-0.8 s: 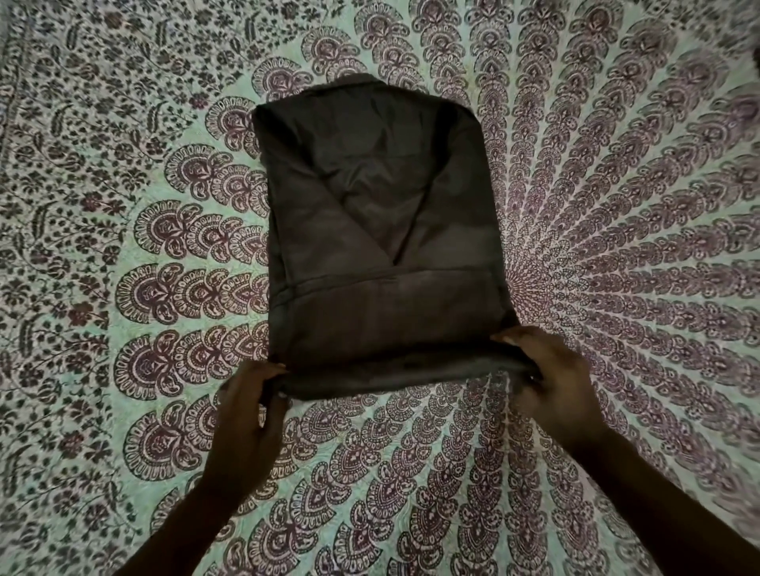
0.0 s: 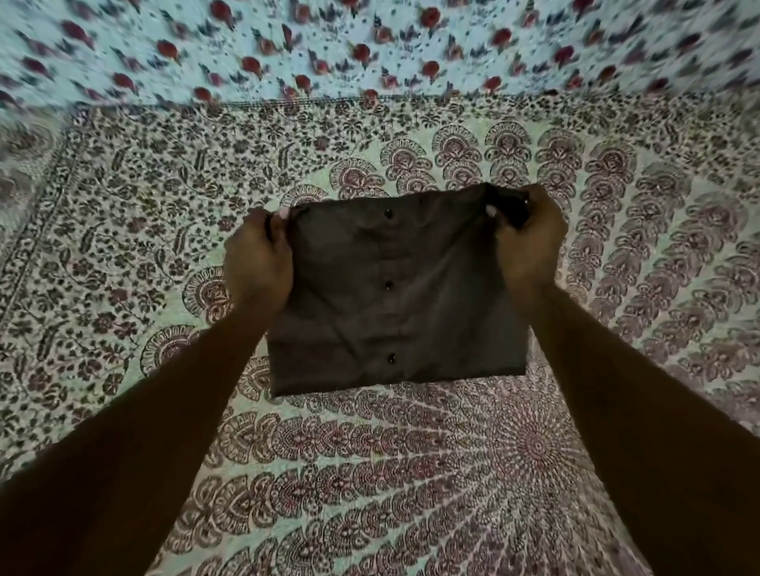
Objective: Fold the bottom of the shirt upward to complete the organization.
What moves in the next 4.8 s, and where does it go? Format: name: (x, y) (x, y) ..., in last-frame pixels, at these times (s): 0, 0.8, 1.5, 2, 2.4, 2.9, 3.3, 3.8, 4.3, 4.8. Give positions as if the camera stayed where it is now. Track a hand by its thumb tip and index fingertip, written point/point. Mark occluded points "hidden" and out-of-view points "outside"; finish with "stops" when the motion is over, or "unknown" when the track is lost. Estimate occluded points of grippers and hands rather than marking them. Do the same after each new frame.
dark brown button-up shirt: (398, 291) (384, 295) (384, 295) (394, 297) (391, 296) (397, 296) (393, 288) (303, 316) (234, 548) outside
left hand: (273, 208)/(272, 230) (362, 298)/(346, 251) (329, 302)/(276, 283) (343, 331)/(335, 297) (329, 328)/(358, 314) (346, 329)/(363, 308) (326, 338)/(347, 325) (206, 360)/(267, 355) (51, 543)/(101, 505) outside
right hand: (494, 211)/(503, 204) (420, 296)/(435, 253) (429, 289)/(449, 250) (354, 241)/(362, 276) (321, 256)/(353, 248) (351, 274)/(373, 244) (372, 253)/(382, 242) (231, 286)/(233, 205) (234, 517)/(226, 446) outside

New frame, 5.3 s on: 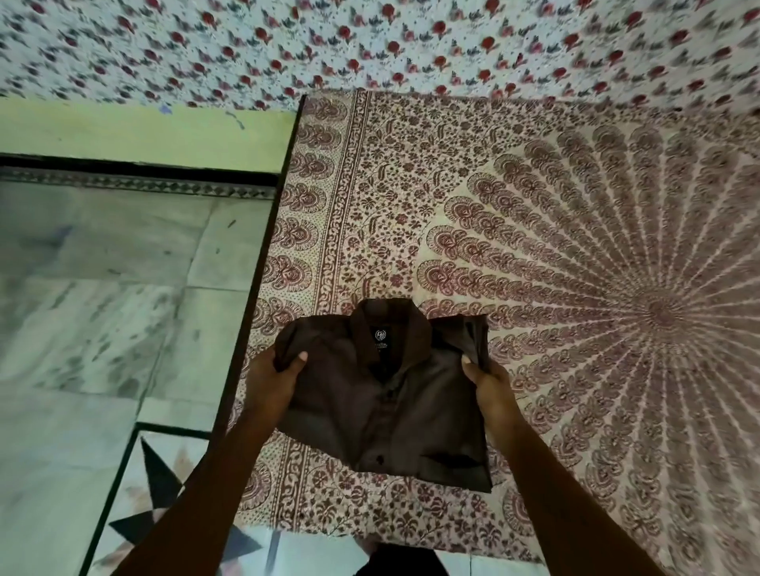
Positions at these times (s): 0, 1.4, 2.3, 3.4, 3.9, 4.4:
dark brown button-up shirt: (386, 394) (335, 410) stops
left hand: (310, 351)/(295, 349) (257, 366)/(261, 362) (269, 363)/(268, 366) (307, 409)/(299, 371) (309, 420)/(300, 385) (303, 445)/(297, 408)
right hand: (460, 360)/(454, 357) (412, 375)/(414, 380) (416, 374)/(420, 378) (378, 402)/(411, 382) (370, 417)/(397, 390) (354, 460)/(379, 427)

